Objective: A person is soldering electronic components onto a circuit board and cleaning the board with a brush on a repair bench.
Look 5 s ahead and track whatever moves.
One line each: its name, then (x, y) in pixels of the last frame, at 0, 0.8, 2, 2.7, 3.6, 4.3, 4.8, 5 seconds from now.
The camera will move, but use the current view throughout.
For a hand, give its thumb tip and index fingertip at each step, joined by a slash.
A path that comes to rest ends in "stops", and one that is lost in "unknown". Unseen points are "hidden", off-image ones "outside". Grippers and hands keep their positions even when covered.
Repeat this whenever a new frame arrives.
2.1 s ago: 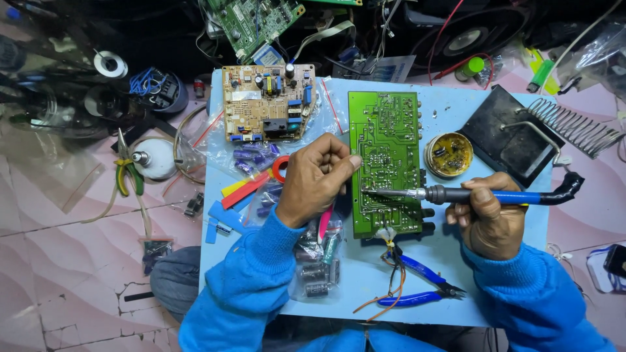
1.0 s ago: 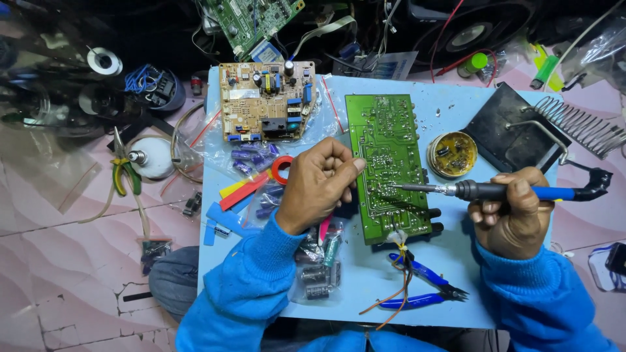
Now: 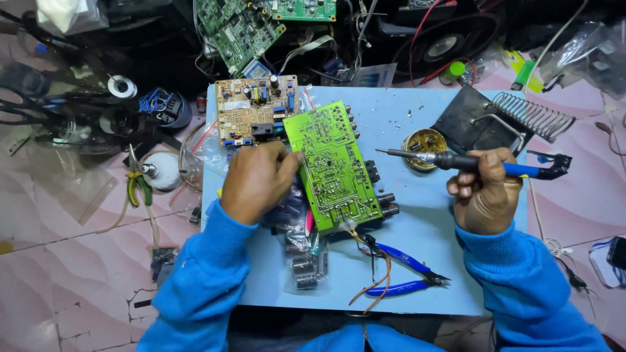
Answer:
green circuit board with speaker terminals: (333, 167) (323, 170) (295, 164) (341, 186) (347, 174) (347, 173) (348, 161) (351, 150)
blue soldering iron: (469, 162) (488, 155) (487, 159) (483, 166) (480, 168) (476, 172) stops
left hand: (297, 155)/(284, 167) (318, 125)/(303, 121) (237, 186)/(241, 200) (298, 204)/(285, 193) (324, 167)/(317, 179) (319, 162)/(318, 172) (318, 158)/(317, 169) (317, 154)/(316, 166)
right hand: (496, 154)/(478, 155) (523, 148)/(501, 149) (527, 154)/(506, 159) (518, 160)/(498, 160) (516, 163)/(495, 165) stops

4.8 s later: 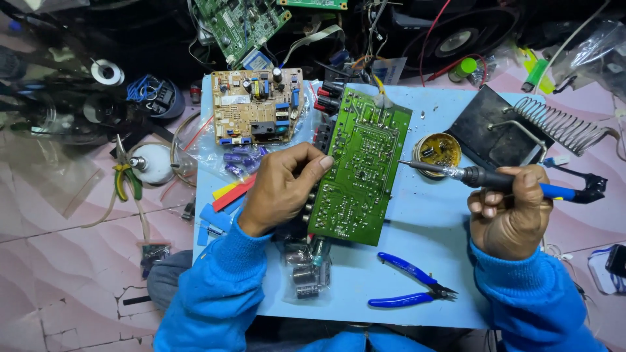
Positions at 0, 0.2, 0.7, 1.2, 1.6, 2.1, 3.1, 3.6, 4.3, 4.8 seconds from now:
green circuit board with speaker terminals: (360, 166) (363, 155) (357, 153) (360, 157) (361, 162) (359, 167) (359, 169) (358, 168) (367, 166) (362, 159)
blue soldering iron: (495, 181) (497, 180) (496, 181) (493, 180) (491, 182) (470, 185) (469, 188) (469, 195) (496, 205) (481, 228)
right hand: (537, 173)/(513, 176) (541, 172)/(516, 175) (539, 172)/(515, 178) (534, 173)/(512, 175) (532, 174)/(509, 177) (498, 172)/(482, 177) (496, 176)/(481, 181) (492, 190)/(486, 189) (530, 198)/(516, 200) (505, 251)/(508, 224)

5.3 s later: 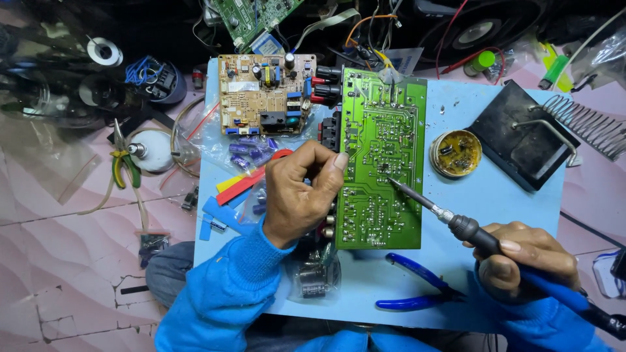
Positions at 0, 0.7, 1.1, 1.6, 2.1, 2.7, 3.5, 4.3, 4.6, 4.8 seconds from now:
blue soldering iron: (490, 245) (488, 242) (487, 240) (482, 236) (482, 235) (494, 230) (480, 228) (483, 225) (490, 209) (488, 207)
right hand: (490, 266)/(518, 242) (484, 253)/(502, 244) (495, 261)/(512, 239) (493, 258)/(496, 227) (500, 263)/(504, 233) (515, 254)/(513, 221) (486, 241)/(501, 228) (495, 240)/(501, 224) (519, 206)/(511, 206) (517, 202)/(509, 204)

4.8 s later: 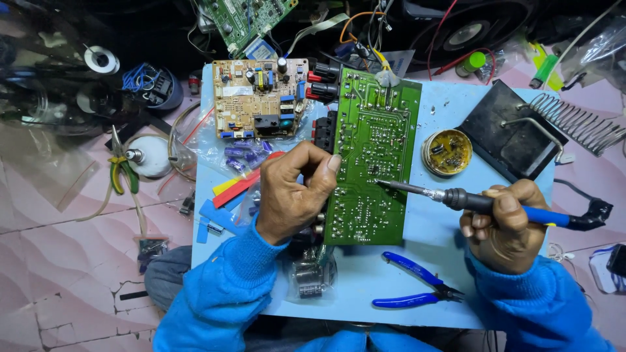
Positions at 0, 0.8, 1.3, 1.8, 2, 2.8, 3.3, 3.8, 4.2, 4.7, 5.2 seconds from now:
green circuit board with speaker terminals: (373, 158) (354, 159) (360, 164) (356, 170) stops
blue soldering iron: (479, 203) (481, 199) (473, 198) (466, 190) (465, 189) (463, 188) (464, 190) stops
pink and white toothbrush: hidden hidden hidden hidden hidden hidden hidden hidden (296, 250) (295, 251) (281, 246)
left hand: (336, 164)/(328, 178) (340, 167)/(329, 181) (331, 168)/(320, 176) (262, 205)/(256, 199) (250, 216)/(248, 211) (286, 242)/(277, 224) (319, 249)/(304, 239) (314, 244)/(302, 241) (303, 253)/(296, 239) (281, 279)/(281, 257) (272, 265)/(258, 235)
right hand: (507, 197)/(499, 200) (509, 192)/(507, 201) (499, 188)/(498, 197) (487, 182)/(487, 185) (488, 179)/(484, 184) (486, 178)/(484, 187) (484, 179)/(481, 189) (487, 180)/(482, 188) (488, 181)/(483, 190) (492, 180)/(485, 187) (484, 178)/(483, 187)

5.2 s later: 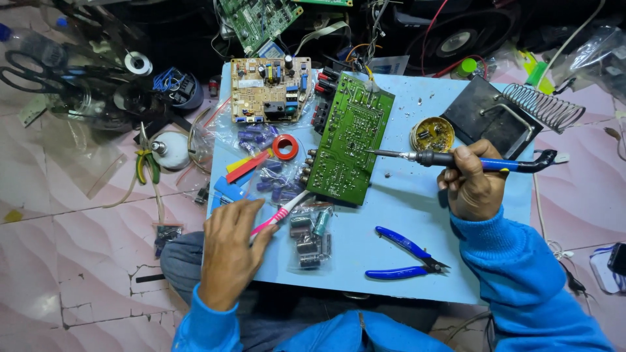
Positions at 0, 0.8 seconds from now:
pink and white toothbrush: (283, 212) (334, 114)
left hand: (275, 229)/(263, 201) (334, 145)/(314, 136)
right hand: (464, 148)/(464, 158) (455, 153)/(451, 153)

